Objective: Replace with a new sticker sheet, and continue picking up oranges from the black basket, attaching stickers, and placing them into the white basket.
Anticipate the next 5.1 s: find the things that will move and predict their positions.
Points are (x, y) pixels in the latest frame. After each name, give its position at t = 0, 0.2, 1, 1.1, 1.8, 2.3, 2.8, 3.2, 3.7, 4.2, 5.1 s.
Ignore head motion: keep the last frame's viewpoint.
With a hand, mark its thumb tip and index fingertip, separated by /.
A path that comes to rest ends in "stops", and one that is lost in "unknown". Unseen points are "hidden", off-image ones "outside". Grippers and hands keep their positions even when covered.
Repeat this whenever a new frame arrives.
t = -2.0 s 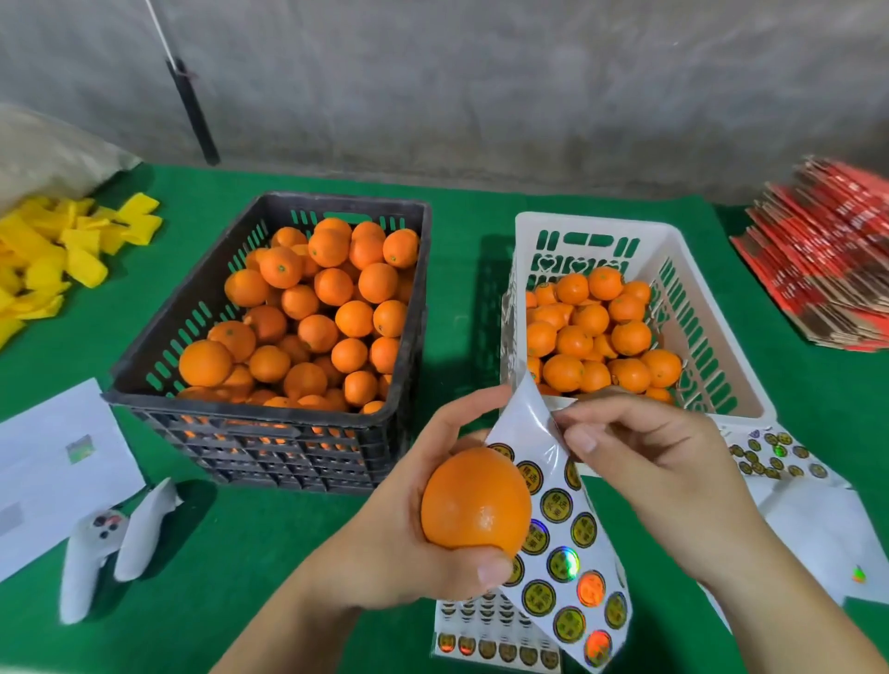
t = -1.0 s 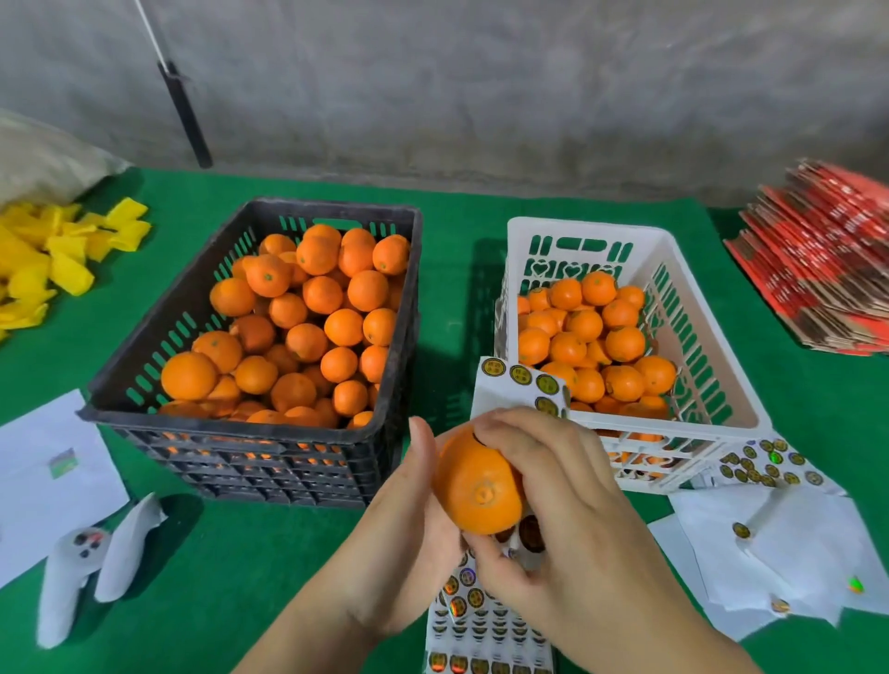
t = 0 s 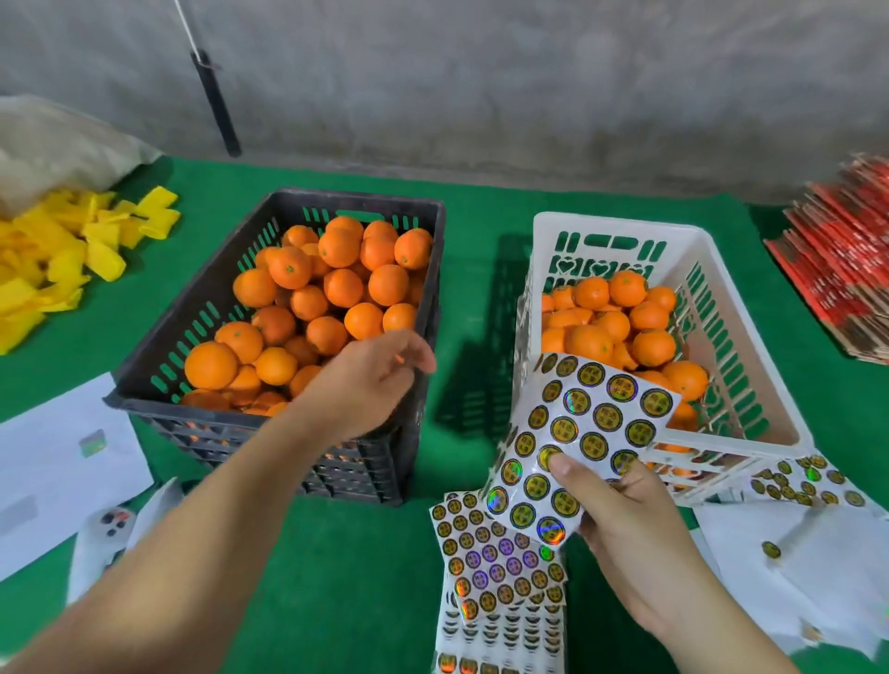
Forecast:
holographic sticker sheet: (576, 442) (566, 429) (560, 426) (561, 425) (513, 482) (513, 575) (522, 593) (513, 614) (572, 519) (460, 602) (471, 373)
orange: hidden hidden hidden hidden (470, 442) (512, 527) (527, 518) (531, 533) (538, 548) (530, 504) hidden
left hand: (401, 365)/(429, 364) (358, 369)/(374, 340) (355, 379)/(371, 326) (364, 380)/(360, 334) (498, 479)/(467, 389) (531, 578)/(483, 457) (544, 568)/(501, 457) (546, 578)/(517, 472) (554, 614)/(528, 479) (565, 556)/(569, 453) (461, 368)/(481, 322)
right hand: (556, 468)/(540, 435) (546, 457)/(531, 423) (536, 451)/(531, 414) (538, 456)/(534, 417) (593, 454)/(650, 404) (535, 482)/(532, 444) (553, 478)/(552, 463) (561, 529)/(558, 500) (582, 453)/(569, 457) (542, 575)/(547, 447) (550, 419)/(543, 369)

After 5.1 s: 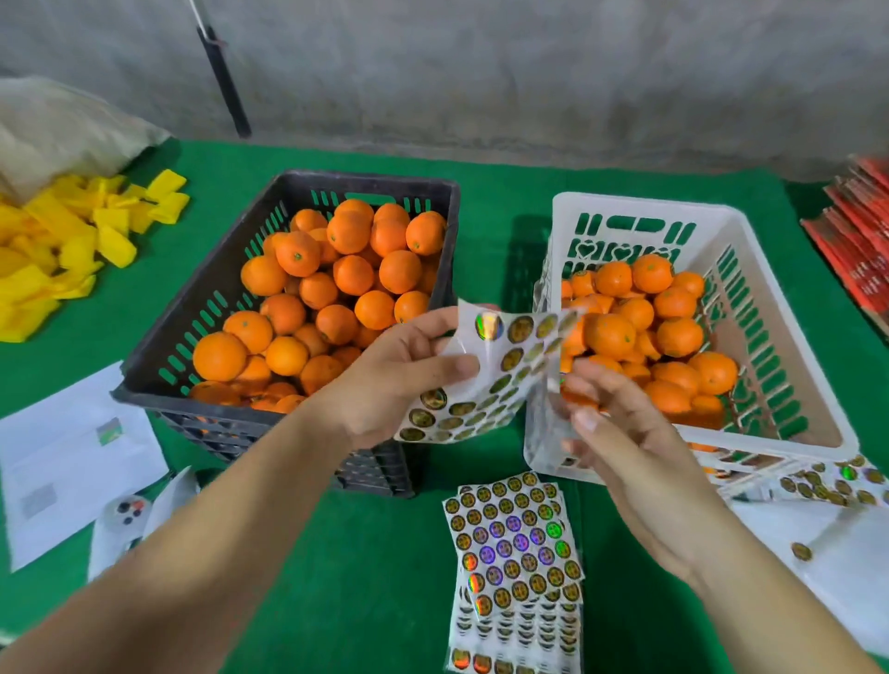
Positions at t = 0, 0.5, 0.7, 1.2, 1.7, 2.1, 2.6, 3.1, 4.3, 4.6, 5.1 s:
holographic sticker sheet: (489, 372) (487, 364) (499, 366) (533, 382) (549, 380) (560, 424) (546, 553) (529, 563) (504, 387) (552, 374) (566, 383)
orange: (400, 271) (400, 271) (400, 271) (401, 272) (430, 319) (409, 391) (480, 461) (495, 469) hidden hidden hidden
orange: (411, 307) (411, 307) (411, 307) (411, 307) (411, 307) (411, 307) (411, 307) (411, 307) (411, 307) (416, 312) (401, 292)
left hand: (478, 367)/(500, 317) (461, 325)/(489, 291) (451, 313)/(463, 299) (386, 290)/(410, 244) (441, 316)/(457, 311) (416, 375)/(474, 344) (523, 515)/(491, 407) (549, 528)/(510, 418) (458, 369)/(470, 341) (408, 328)/(424, 292) (430, 299)/(388, 275)
right hand: (576, 427)/(567, 367) (531, 351)/(504, 324) (543, 349)/(536, 319) (572, 360)/(560, 333) (610, 369)/(599, 323) (631, 407)/(614, 357) (566, 437)/(567, 421) (573, 453)/(546, 418) (537, 423)/(514, 394) (579, 391)/(570, 352) (592, 403)/(582, 365)

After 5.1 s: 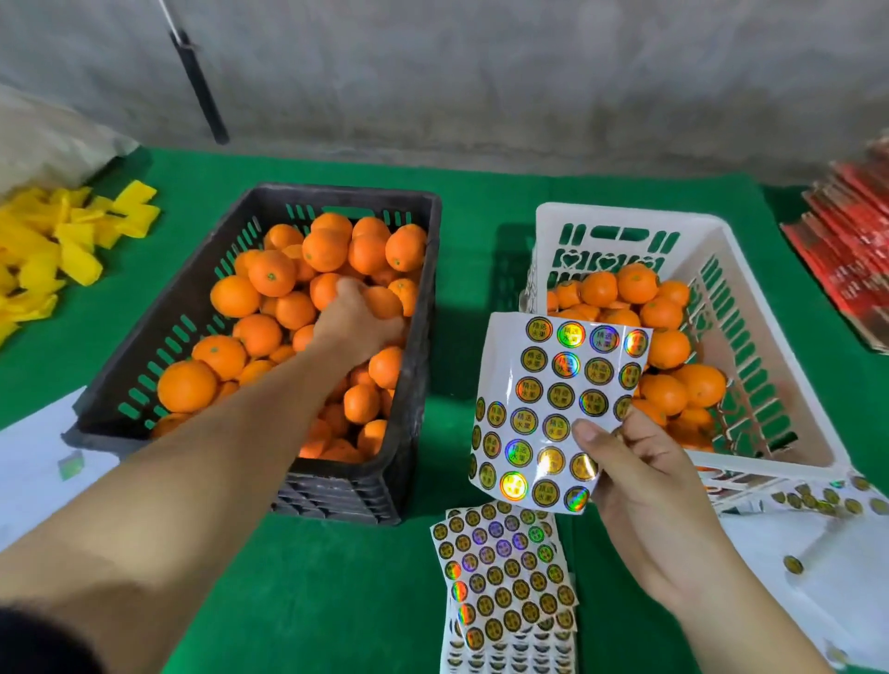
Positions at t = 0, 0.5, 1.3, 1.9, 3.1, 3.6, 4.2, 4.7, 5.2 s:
holographic sticker sheet: (553, 410) (489, 498) (473, 617) (473, 618) outside outside (600, 532) (602, 439) (609, 460)
orange: (381, 308) (419, 442) (426, 553) (426, 546) (602, 636) (630, 625) hidden hidden hidden
round holographic sticker: hidden hidden hidden (541, 565) (619, 565) hidden hidden hidden hidden
left hand: (410, 317)/(366, 292) (469, 467)/(465, 407) (480, 596)/(516, 457) (440, 527)/(521, 475) outside/(593, 542) outside/(592, 514) (539, 503)/(547, 440) (321, 418)/(312, 412) (358, 385)/(320, 387)
right hand: (581, 432)/(569, 390) (547, 468)/(599, 392) (552, 542)/(547, 529) (552, 548)/(530, 532) (682, 587)/(652, 552) outside/(632, 531) (751, 442)/(642, 373) (642, 450)/(618, 392) (651, 468)/(634, 415)

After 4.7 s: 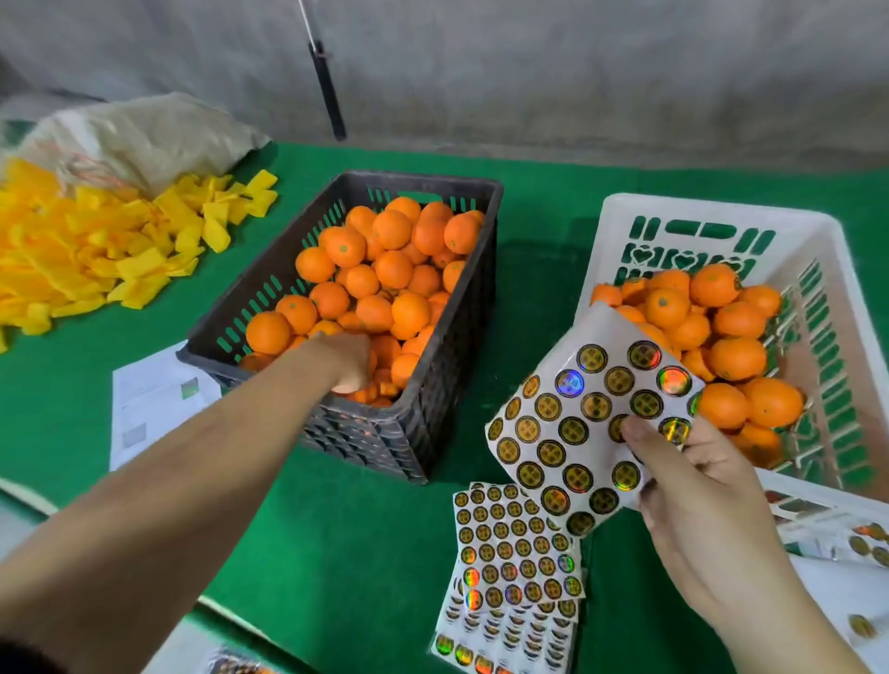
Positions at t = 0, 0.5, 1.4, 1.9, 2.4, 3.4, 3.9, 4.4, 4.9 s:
holographic sticker sheet: (594, 417) (594, 436) (620, 571) (639, 643) (593, 519) (616, 386) (611, 386) (617, 410) (620, 456)
orange: hidden (357, 330) (513, 514) (517, 554) (529, 475) (712, 360) stops
left hand: (363, 373)/(358, 368) (390, 344)/(360, 342) (609, 636)/(595, 490) outside/(594, 524) (514, 465)/(563, 458) (463, 334)/(478, 355) (355, 400)/(373, 391) (365, 390)/(335, 365) (528, 514)/(557, 518)
right hand: (630, 431)/(622, 375) (634, 449)/(630, 398) (630, 529)/(615, 495) (669, 542)/(636, 522) (588, 564)/(585, 487) (626, 452)/(630, 385) (618, 451)/(624, 380) (635, 476)/(647, 400) (639, 514)/(664, 418)

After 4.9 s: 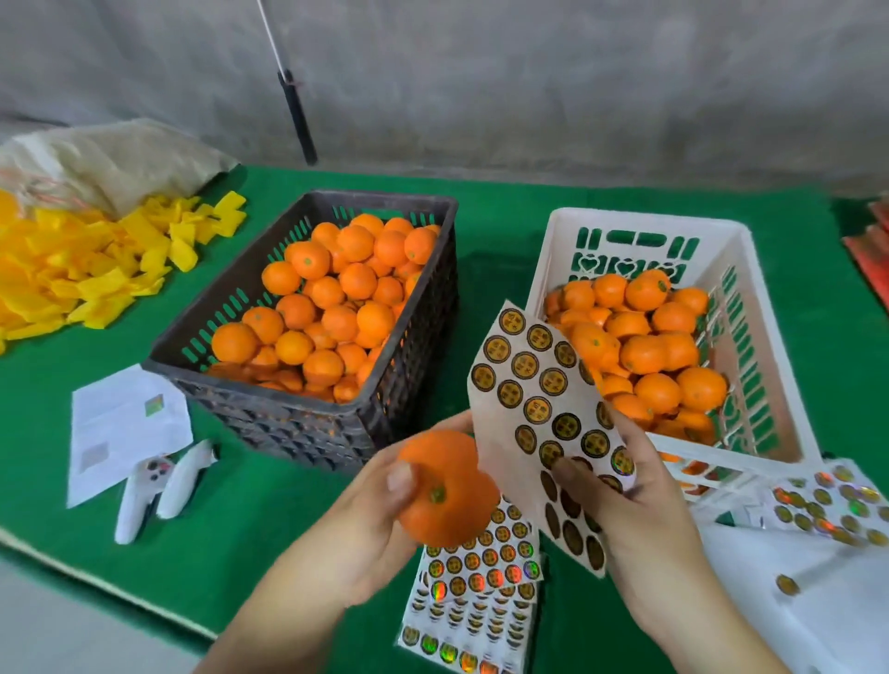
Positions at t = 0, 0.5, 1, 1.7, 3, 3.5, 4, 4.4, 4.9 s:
holographic sticker sheet: (545, 424) (563, 434) (544, 491) (592, 593) (577, 477) (505, 399) (550, 358) (544, 364) (543, 493)
orange: (444, 488) (452, 448) (484, 494) (512, 516) (525, 528) (623, 369) stops
orange: hidden hidden hidden hidden hidden hidden hidden (383, 275) (490, 457)
left hand: (458, 469)/(487, 477) (479, 503)/(454, 433) (531, 562)/(475, 423) (560, 611)/(524, 440) (503, 451)/(526, 449) (450, 332)/(462, 344) (386, 329)/(393, 303) (395, 247)/(402, 262) (515, 489)/(506, 410)
right hand: (554, 466)/(584, 392) (560, 478)/(662, 377) (526, 463)/(525, 438) (561, 472)/(565, 484) (514, 605)/(508, 461) (559, 398)/(540, 378) (597, 354)/(583, 352) (588, 371)/(572, 354) (588, 429)/(575, 393)

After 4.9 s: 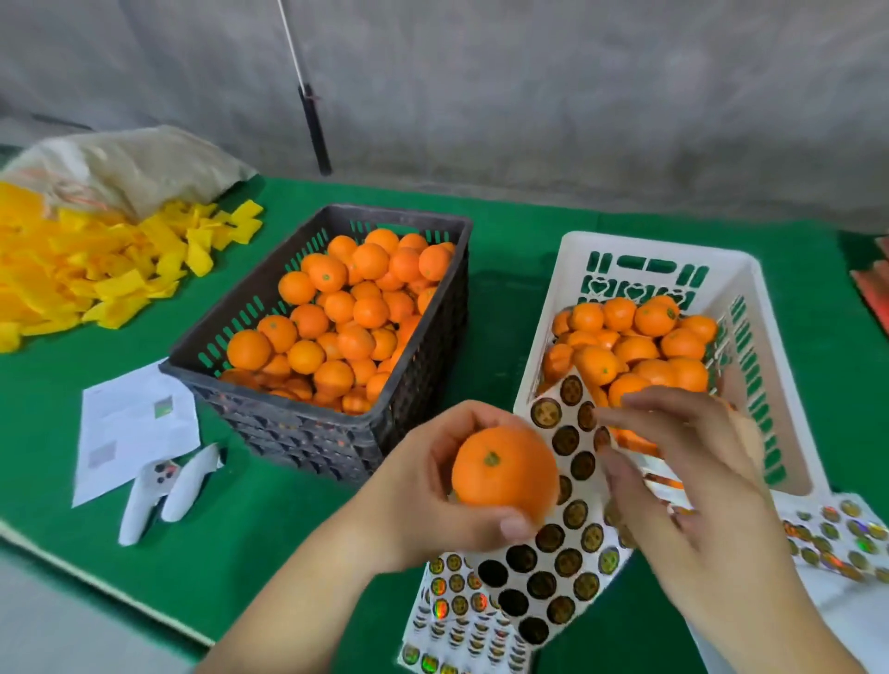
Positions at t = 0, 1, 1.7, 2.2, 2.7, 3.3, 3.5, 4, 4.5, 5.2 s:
holographic sticker sheet: (563, 514) (566, 622) (554, 422) (552, 379) (539, 385) (549, 503) (525, 482) (521, 488) (538, 536) (547, 611)
orange: (504, 475) (513, 501) (707, 431) stops
orange: (356, 342) (356, 342) (356, 342) (377, 321) (398, 301) (502, 489) (521, 532) (518, 535) (507, 510) (537, 483)
left hand: (538, 509)/(525, 431) (543, 567)/(535, 464) (498, 430)/(511, 373) (356, 367)/(369, 334) (407, 298)/(406, 295) (527, 528)/(511, 423) (532, 575)/(513, 437) (521, 579)/(516, 431) (539, 541)/(492, 402) (545, 546)/(532, 432)
right hand: (606, 453)/(593, 417) (512, 601)/(521, 460) (617, 455)/(589, 399) (583, 414)/(577, 367) (572, 419)/(583, 360) (582, 449)/(563, 411) (547, 447)/(539, 423) (551, 466)/(538, 447) (615, 406)/(602, 400) (525, 548)/(550, 430)

